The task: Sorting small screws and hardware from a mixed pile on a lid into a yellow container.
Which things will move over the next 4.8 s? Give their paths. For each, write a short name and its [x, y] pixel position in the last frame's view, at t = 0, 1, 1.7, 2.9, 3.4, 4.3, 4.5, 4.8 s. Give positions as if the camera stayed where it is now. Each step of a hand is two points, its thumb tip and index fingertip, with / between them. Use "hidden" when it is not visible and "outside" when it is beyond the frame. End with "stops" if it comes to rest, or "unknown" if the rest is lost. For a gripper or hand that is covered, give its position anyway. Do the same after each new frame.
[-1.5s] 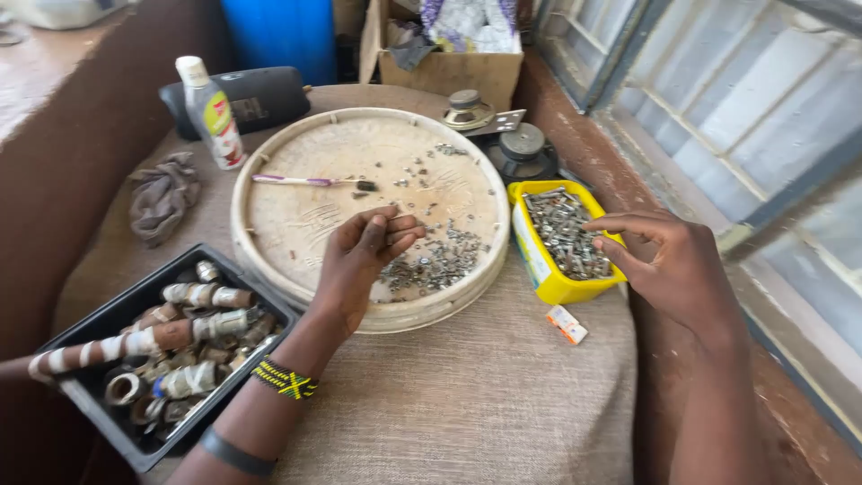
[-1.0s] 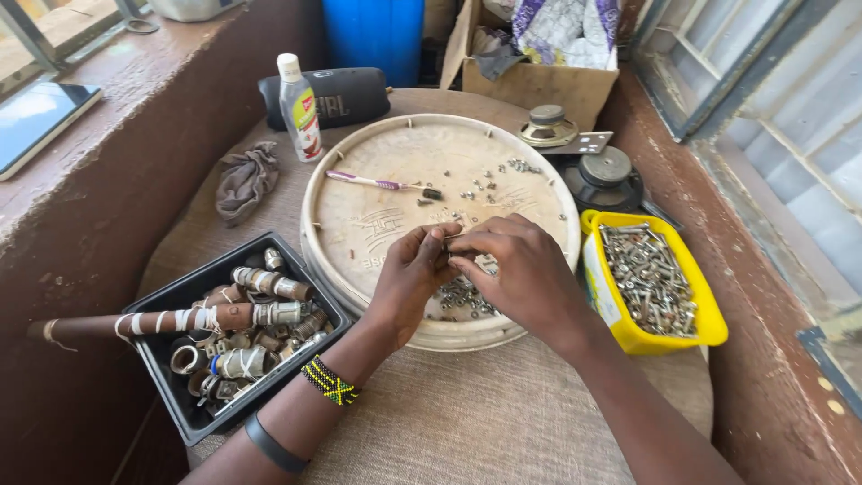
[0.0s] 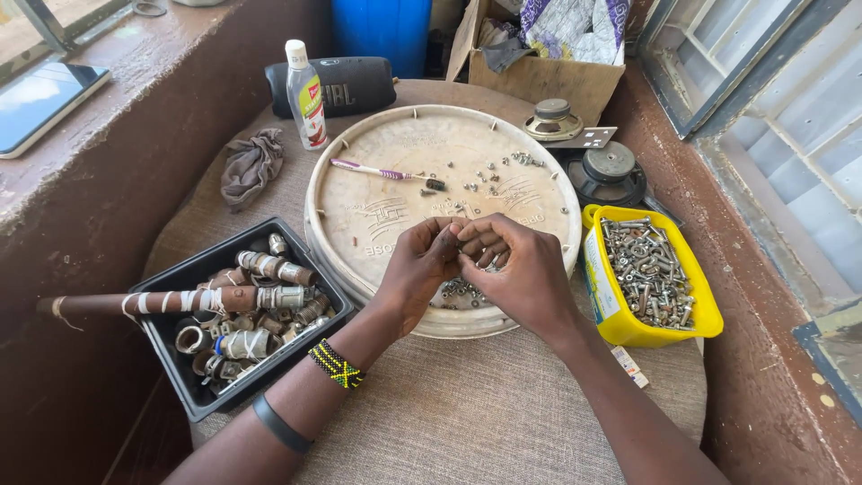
handful of small screws: hidden [442, 235] [449, 236] [446, 224] [451, 229] [456, 231] stops
left hand: [456, 224]/[473, 227] [443, 220]/[464, 213] [448, 233]/[467, 215] [437, 209]/[467, 205] [431, 210]/[470, 206] [453, 223]/[481, 216] [454, 223]/[482, 216] [459, 229]/[475, 208]
right hand: [458, 257]/[461, 240] [667, 268]/[668, 249] [464, 238]/[457, 231] [666, 268]/[682, 255] [593, 263]/[589, 240] [454, 252]/[458, 243] [456, 252]/[460, 245] [483, 232]/[483, 230]

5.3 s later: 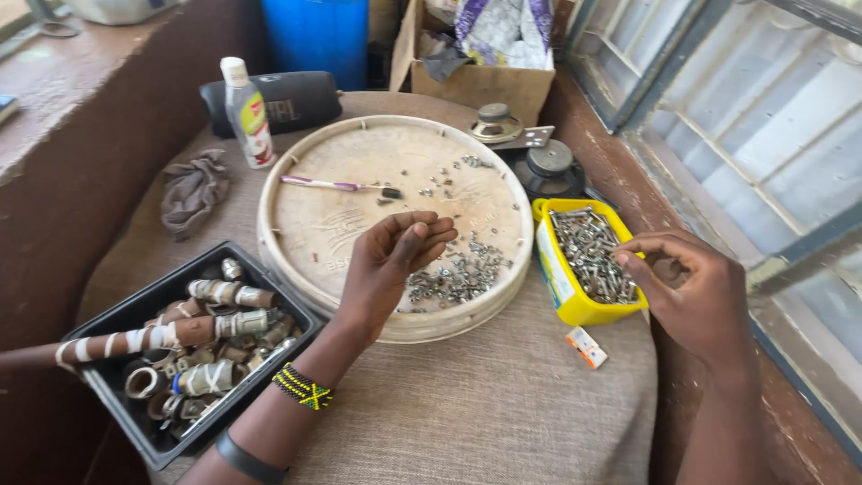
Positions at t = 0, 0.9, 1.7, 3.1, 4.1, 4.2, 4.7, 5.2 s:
long silver bolt: hidden [440, 247] [581, 213] hidden hidden hidden hidden hidden
left hand: [424, 226]/[436, 220] [439, 237]/[458, 222] [403, 219]/[419, 204] [476, 259]/[470, 261] [431, 238]/[433, 250] [431, 239]/[432, 252] [431, 241]/[430, 255] [444, 247]/[451, 229]
right hand: [621, 257]/[622, 254] [447, 252]/[442, 240] [602, 222]/[602, 212] [519, 268]/[507, 260] [487, 164]/[481, 156] [484, 164]/[479, 155] [479, 169]/[479, 162] [449, 254]/[440, 210]

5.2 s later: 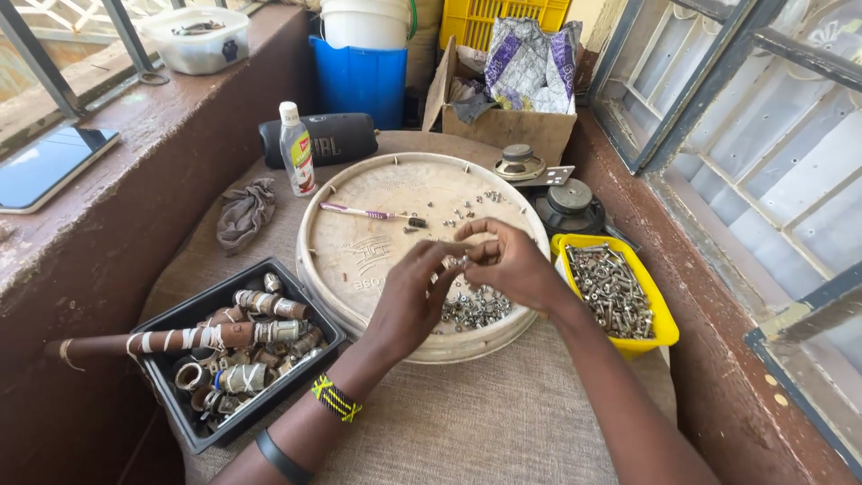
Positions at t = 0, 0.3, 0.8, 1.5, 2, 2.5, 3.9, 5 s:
short silver bolt: [462, 263] [470, 270] [446, 246] [472, 254] [472, 260] [469, 267] [463, 253] [461, 260]
left hand: [458, 267]/[465, 252] [462, 270]/[467, 264] [438, 248]/[443, 238] [461, 263]/[461, 250] [468, 268]/[471, 252] [465, 274]/[467, 274] [456, 247]/[450, 244] [457, 245]/[452, 253]
right hand: [463, 276]/[458, 236] [467, 289]/[466, 240] [502, 259]/[485, 254] [508, 285]/[499, 247] [484, 266]/[465, 252] [493, 275]/[468, 273] [464, 264]/[462, 227] [460, 275]/[469, 254]

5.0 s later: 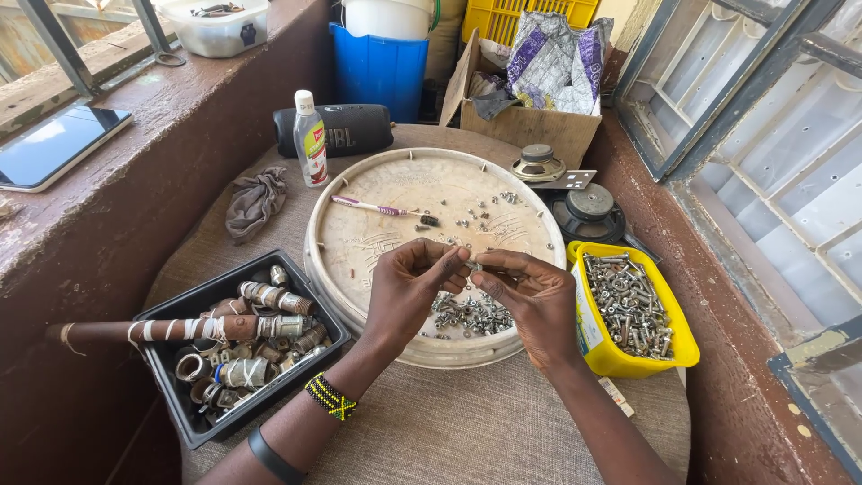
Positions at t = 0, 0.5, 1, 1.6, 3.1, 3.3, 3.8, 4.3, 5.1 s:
small silver screw: hidden hidden hidden hidden [518, 267] [608, 266] [653, 265] hidden hidden
left hand: [471, 250]/[465, 258] [463, 247]/[457, 250] [478, 267]/[468, 248] [464, 253]/[461, 271] [478, 275]/[476, 275] [493, 313]/[503, 307] [487, 334]/[491, 326] [445, 285]/[455, 281] [391, 265]/[418, 247]
right hand: [472, 282]/[483, 260] [523, 269]/[522, 262] [621, 266]/[611, 250] [612, 279]/[614, 265] [522, 269]/[521, 259] [621, 266]/[616, 264] [663, 269]/[662, 257] [519, 310]/[497, 277] [483, 290]/[466, 287]

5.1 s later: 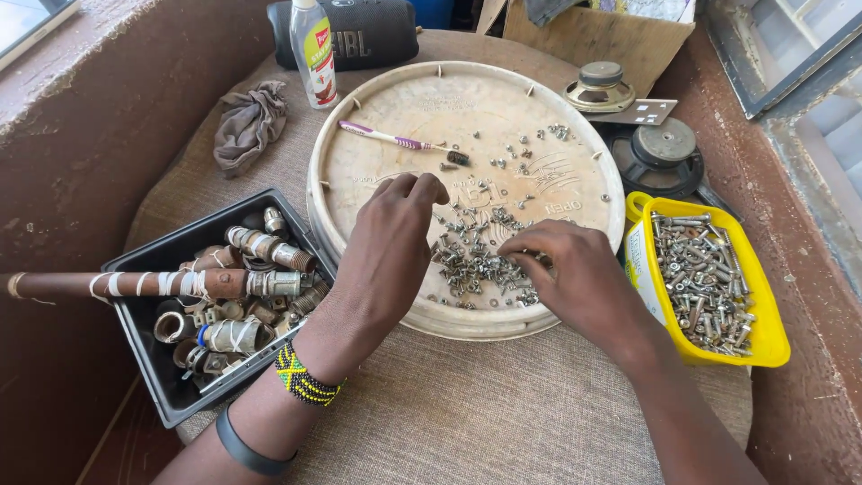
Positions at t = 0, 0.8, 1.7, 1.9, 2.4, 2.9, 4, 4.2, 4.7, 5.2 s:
small screw with nut: hidden [525, 241] [511, 228] [510, 224] [517, 227] [517, 234] hidden hidden hidden hidden
left hand: [407, 220]/[442, 198] [505, 256]/[505, 238] [505, 232]/[506, 218] [504, 229]/[506, 214] [517, 233]/[511, 217] [519, 233]/[515, 227] [495, 208]/[489, 210] [491, 223]/[492, 208] [473, 226]/[486, 222] [502, 204]/[504, 212]
right hand: [521, 256]/[500, 249] [535, 248]/[524, 232] [530, 237]/[535, 220] [528, 238]/[533, 217] [523, 236]/[528, 218] [527, 244]/[528, 231] [535, 230]/[526, 215] [375, 288]/[370, 262] [296, 270]/[273, 255] [532, 223]/[534, 207]

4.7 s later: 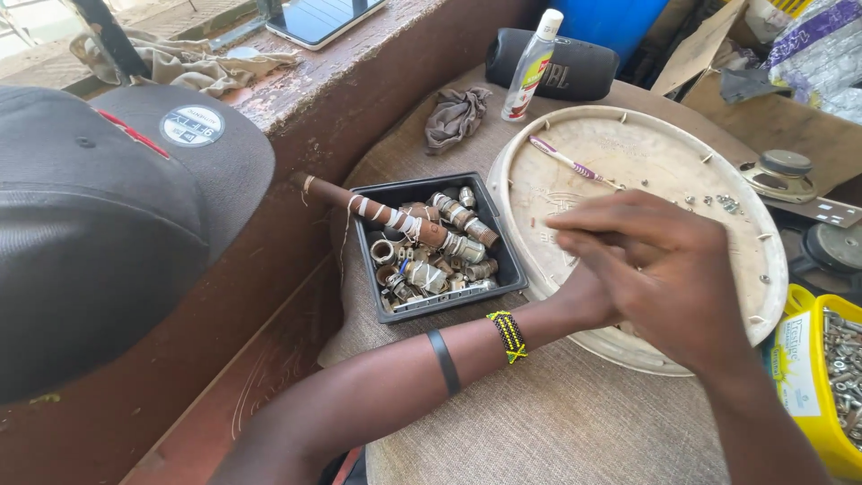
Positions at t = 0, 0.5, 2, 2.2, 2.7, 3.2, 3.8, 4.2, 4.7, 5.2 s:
thin small screw: hidden hidden hidden [734, 325] outside hidden hidden hidden hidden hidden
small silver screw: hidden hidden hidden hidden hidden [729, 291] outside hidden hidden hidden
left hand: [650, 259]/[658, 261] [707, 246]/[695, 255] [666, 259]/[684, 254] [676, 262]/[694, 257] [694, 283]/[700, 281] [717, 296]/[715, 281] [661, 334]/[653, 326] [650, 334]/[642, 328] [664, 312]/[648, 306] [699, 285]/[696, 266]
right hand: [559, 239]/[552, 221] [727, 272]/[732, 259] [654, 311]/[662, 307] [745, 333]/[755, 329] outside [730, 310]/[744, 284] outside outside [705, 308]/[697, 289] [695, 296]/[697, 279]

